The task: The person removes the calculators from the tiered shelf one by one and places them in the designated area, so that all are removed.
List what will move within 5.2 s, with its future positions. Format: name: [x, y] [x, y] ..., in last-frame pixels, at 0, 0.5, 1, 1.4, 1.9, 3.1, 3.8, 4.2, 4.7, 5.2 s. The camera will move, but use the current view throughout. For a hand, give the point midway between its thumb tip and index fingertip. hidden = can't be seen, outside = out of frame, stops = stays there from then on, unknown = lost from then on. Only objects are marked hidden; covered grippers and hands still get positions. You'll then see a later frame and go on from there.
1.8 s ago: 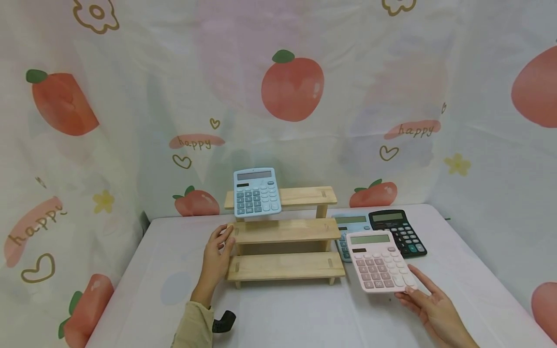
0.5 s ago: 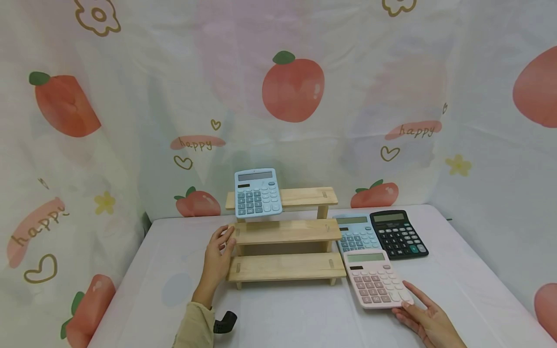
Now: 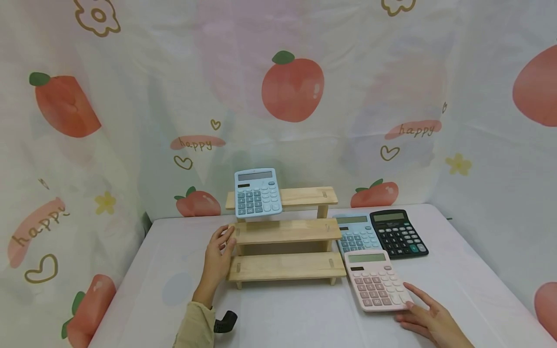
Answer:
right hand: [414, 290] [421, 291] [429, 289] [421, 275] [407, 268] [359, 241] [330, 225] [310, 219] [298, 211] [295, 203]

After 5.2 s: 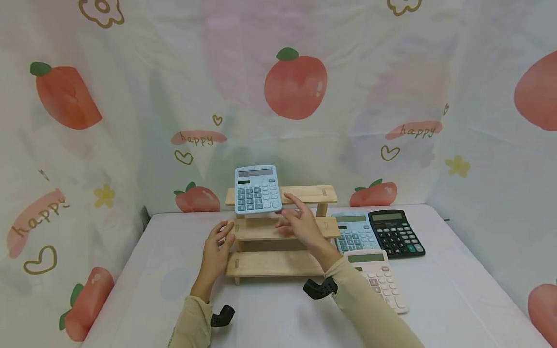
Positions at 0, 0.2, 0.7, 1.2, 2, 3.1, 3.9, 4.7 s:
light blue calculator: [259, 189] [259, 189] [259, 189] [259, 190] [261, 194] [266, 201] [272, 208] [285, 216]
right hand: [294, 201] [292, 199] [288, 198] [288, 198] [292, 202] [299, 209] [308, 216] [320, 224]

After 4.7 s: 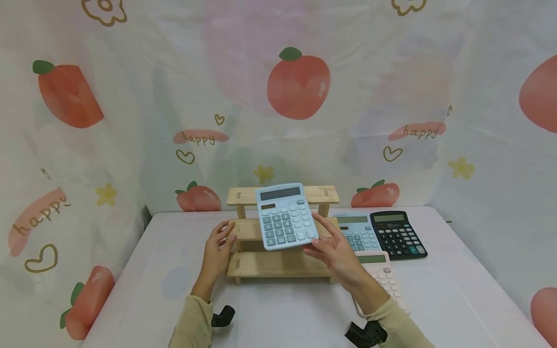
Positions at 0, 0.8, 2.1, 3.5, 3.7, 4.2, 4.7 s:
light blue calculator: [286, 217] [299, 224] [323, 238] [360, 245] [365, 246] [376, 246] [389, 247]
right hand: [322, 225] [335, 232] [361, 246] [398, 257] [402, 257] [415, 258] [428, 261]

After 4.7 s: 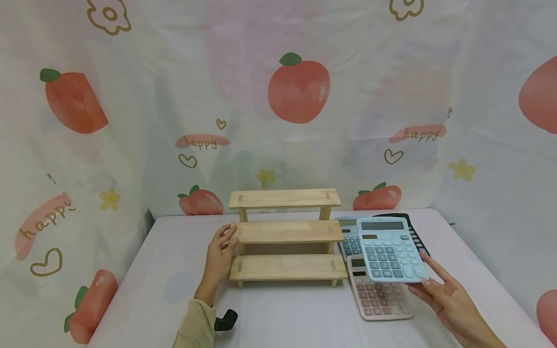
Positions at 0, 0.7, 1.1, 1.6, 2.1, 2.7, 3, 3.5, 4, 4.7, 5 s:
light blue calculator: [392, 249] [405, 250] [416, 253] [427, 258] [435, 263] [434, 270] [432, 274] [430, 278] stops
right hand: [430, 264] [444, 266] [456, 270] [466, 276] [474, 279] [474, 285] [474, 287] [470, 288] [467, 288] [464, 281] [471, 289]

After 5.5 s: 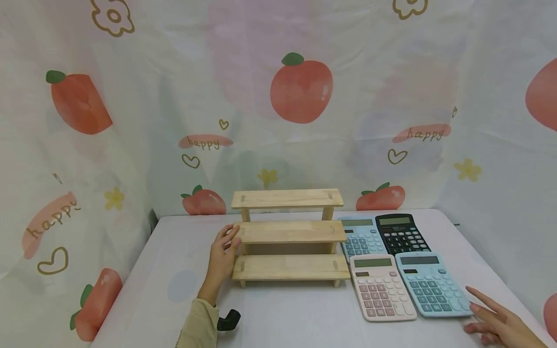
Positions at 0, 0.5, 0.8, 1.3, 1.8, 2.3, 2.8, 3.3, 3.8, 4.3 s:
right hand: [478, 295] [478, 295] [478, 295] [477, 296] [477, 292] [465, 279] [447, 265] [429, 253] [412, 236] [396, 226]

